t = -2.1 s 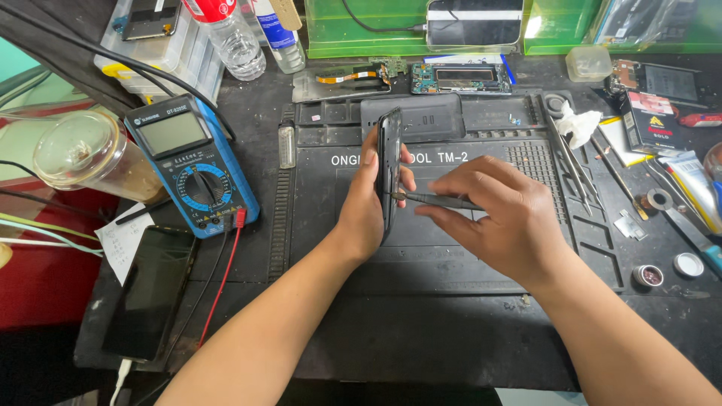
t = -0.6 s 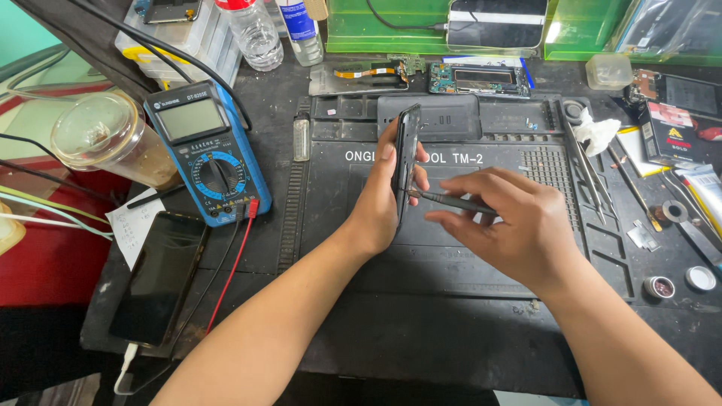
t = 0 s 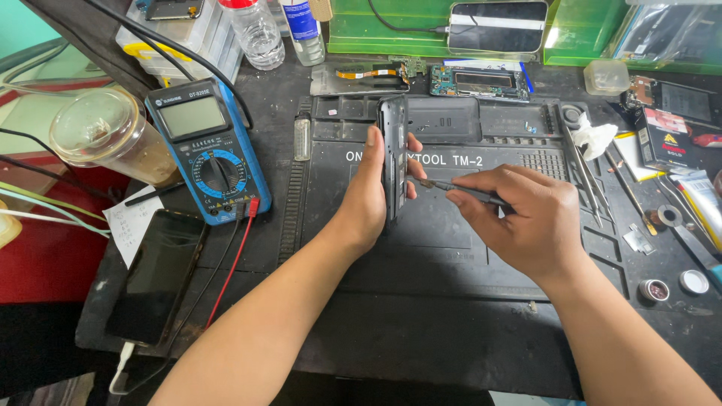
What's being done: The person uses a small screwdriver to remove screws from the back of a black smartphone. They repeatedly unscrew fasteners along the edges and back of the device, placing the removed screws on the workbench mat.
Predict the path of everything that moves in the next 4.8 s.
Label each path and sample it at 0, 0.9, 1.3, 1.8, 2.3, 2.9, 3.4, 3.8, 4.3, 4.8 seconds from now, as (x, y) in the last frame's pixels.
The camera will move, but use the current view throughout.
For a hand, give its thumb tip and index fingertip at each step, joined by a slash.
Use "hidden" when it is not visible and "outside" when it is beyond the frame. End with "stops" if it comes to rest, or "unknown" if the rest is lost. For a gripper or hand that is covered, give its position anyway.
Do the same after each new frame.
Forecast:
black smartphone with exposed back: (394, 161) (400, 169) (401, 169) (401, 169) (401, 170) (400, 170) (400, 168) (380, 155) (339, 140) (328, 131)
small gray screwdriver: (465, 192) (452, 200) (452, 200) (452, 199) (452, 200) (451, 199) (452, 199) (470, 178) (477, 138) (483, 132)
left hand: (371, 132)/(418, 147) (372, 135)/(420, 142) (373, 137)/(421, 139) (372, 139)/(421, 139) (371, 138)/(419, 140) (370, 138)/(420, 140) (370, 137)/(419, 138) (349, 126)/(399, 136) (289, 103)/(350, 88) (268, 96)/(330, 78)
right hand: (455, 195)/(458, 185) (441, 204)/(444, 193) (443, 203)/(444, 194) (442, 203)/(443, 194) (440, 204)/(444, 194) (443, 204)/(445, 194) (442, 203)/(446, 193) (464, 178)/(466, 171) (482, 140)/(470, 130) (444, 113)/(460, 115)

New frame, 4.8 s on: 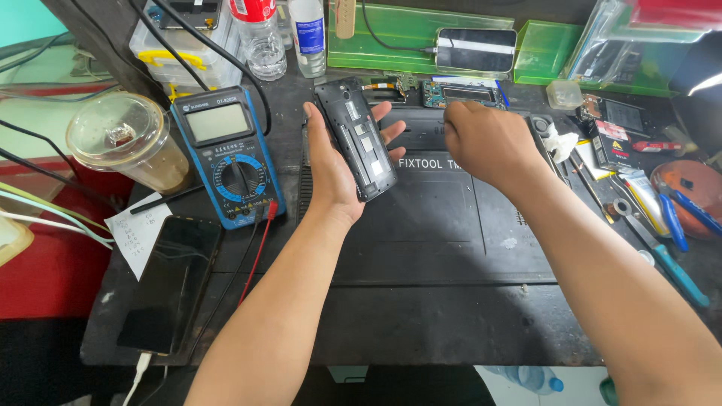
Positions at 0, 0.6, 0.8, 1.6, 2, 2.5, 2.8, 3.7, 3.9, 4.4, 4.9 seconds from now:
black smartphone with exposed back: (354, 139) (363, 139) (375, 142) (391, 153) (396, 156) (397, 157) (403, 159) (409, 175) (410, 174) (402, 176) (403, 179)
small gray screwdriver: (485, 140) (488, 134) (484, 142) (467, 179) (468, 183) (466, 184) (464, 184) (459, 187) (465, 185) (469, 185) (474, 188)
left hand: (309, 107)/(352, 92) (327, 110)/(372, 100) (341, 121)/(396, 114) (363, 133)/(409, 122) (371, 135)/(416, 128) (372, 138)/(415, 128) (382, 145)/(419, 139) (393, 151)/(426, 157) (393, 148)/(426, 151) (388, 149)/(417, 154) (389, 150)/(415, 156)
right hand: (447, 124)/(459, 126) (487, 143)/(489, 126) (493, 151)/(481, 138) (473, 183)/(467, 173) (465, 185)/(465, 178) (463, 186)/(462, 178) (460, 185)/(460, 179) (461, 190)/(453, 191) (469, 180)/(464, 165) (461, 186)/(456, 165) (454, 194)/(463, 171)

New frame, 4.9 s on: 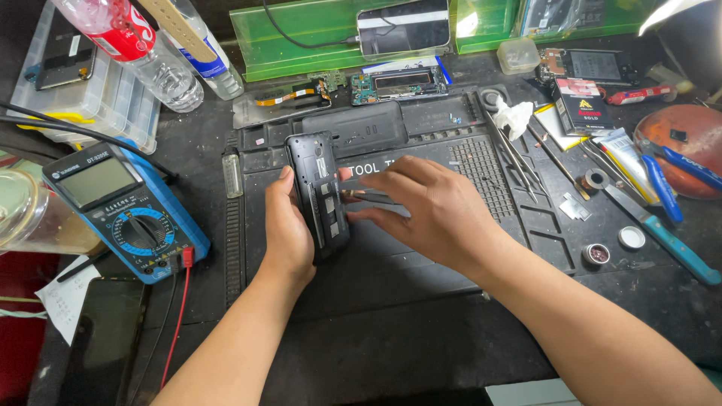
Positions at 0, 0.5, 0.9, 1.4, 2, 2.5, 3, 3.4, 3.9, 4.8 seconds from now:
black smartphone with exposed back: (319, 194) (318, 193) (318, 192) (318, 193) (311, 185) (310, 185) (312, 185) (311, 184) (310, 183) (292, 177)
small gray screwdriver: (379, 197) (379, 196) (377, 194) (376, 197) (376, 193) (377, 192) (378, 192) (377, 191) (375, 191) (390, 156)
left hand: (290, 168)/(333, 164) (288, 166)/(334, 166) (289, 165)/(334, 166) (289, 164)/(334, 163) (278, 157)/(324, 157) (277, 156)/(324, 155) (278, 154)/(323, 153) (278, 154)/(325, 152) (276, 155)/(325, 151) (253, 155)/(299, 145)
right hand: (358, 209)/(360, 181) (371, 195)/(369, 176) (374, 195)/(367, 182) (372, 197)/(373, 194) (371, 189)/(368, 188) (372, 189)/(369, 188) (373, 189)/(370, 186) (373, 189)/(370, 186) (372, 188)/(369, 186) (390, 160)/(386, 153)

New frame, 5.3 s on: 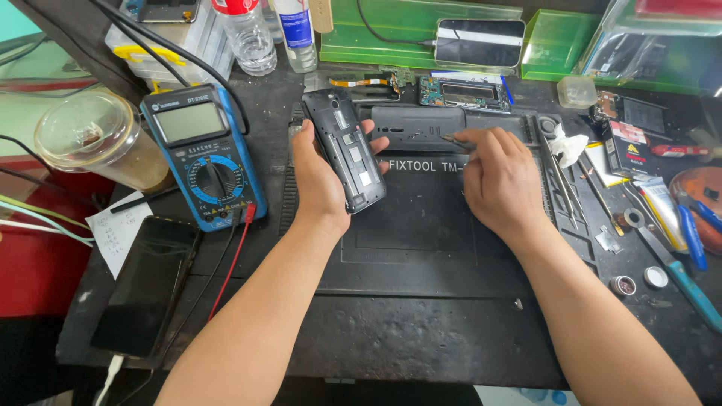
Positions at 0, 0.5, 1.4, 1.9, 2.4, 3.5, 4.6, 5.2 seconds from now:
black smartphone with exposed back: (344, 149) (343, 146) (344, 147) (336, 144) (327, 139) (400, 181) (331, 131) (343, 138)
small gray screwdriver: (463, 144) (467, 145) (475, 145) (457, 155) hidden hidden (435, 187) (430, 203)
dark gray phone back cover: (416, 127) (416, 127) (416, 127) (416, 127) (413, 128) (355, 116) (340, 116) (340, 116)
left hand: (312, 123)/(348, 114) (307, 120)/(340, 108) (309, 121)/(342, 108) (300, 122)/(329, 107) (288, 115)/(319, 101) (371, 138)/(422, 143) (291, 119)/(339, 96) (309, 125)/(352, 101)
right hand: (481, 153)/(468, 152) (450, 142)/(443, 133) (463, 144)/(472, 127) (456, 156)/(456, 149) (456, 156)/(459, 155) (410, 152)/(417, 143) (443, 192)/(429, 175) (426, 204)/(425, 195)

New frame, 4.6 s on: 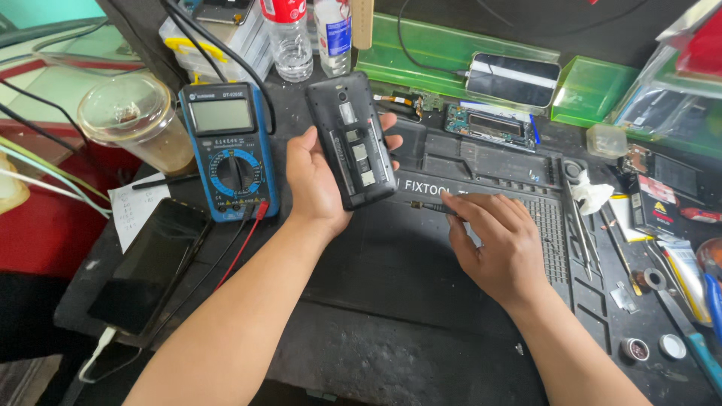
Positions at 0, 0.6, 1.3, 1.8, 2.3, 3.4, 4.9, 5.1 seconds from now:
black smartphone with exposed back: (352, 140) (363, 149) (386, 164) (388, 167) (400, 171) (402, 180) stops
small gray screwdriver: (447, 210) (440, 225) (433, 236) (432, 234) (431, 235) (451, 239) (445, 239) (444, 237)
left hand: (316, 123)/(365, 107) (332, 131)/(377, 115) (363, 154)/(390, 130) (368, 159)/(394, 131) (383, 166)/(404, 136) (391, 175)/(410, 148) stops
right hand: (455, 216)/(443, 197) (435, 226)/(436, 217) (424, 234)/(423, 226) (426, 231)/(424, 224) (429, 235)/(426, 233) (437, 233)/(441, 205) (434, 235)/(435, 228) (433, 238)/(437, 227)

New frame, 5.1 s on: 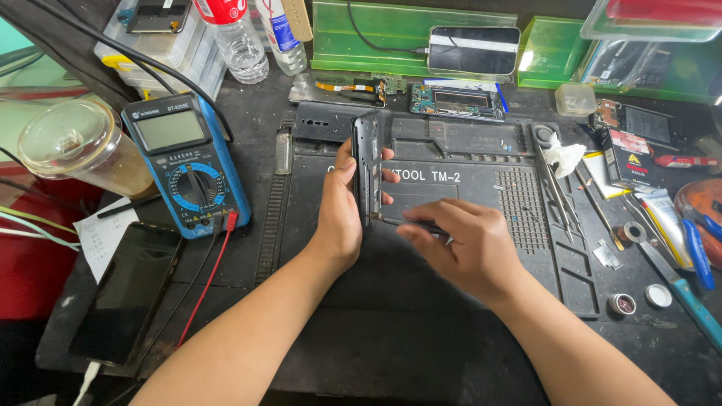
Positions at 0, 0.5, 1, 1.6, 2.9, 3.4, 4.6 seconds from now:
black smartphone with exposed back: (367, 173) (373, 170) (370, 167) (362, 166) (313, 171) (352, 178) (364, 165)
small gray screwdriver: (415, 226) (411, 227) (410, 223) (407, 220) hidden (410, 196) (446, 215)
left hand: (353, 165)/(370, 137) (355, 165)/(372, 137) (351, 160)/(369, 132) (343, 156)/(362, 129) (267, 154)/(299, 138) (322, 167)/(341, 137) (330, 151)/(385, 134)
right hand: (404, 227)/(407, 216) (397, 225)/(399, 212) (400, 223)/(398, 214) (401, 222)/(398, 212) (365, 135)/(372, 132) (420, 206)/(411, 193) (443, 213)/(450, 212)

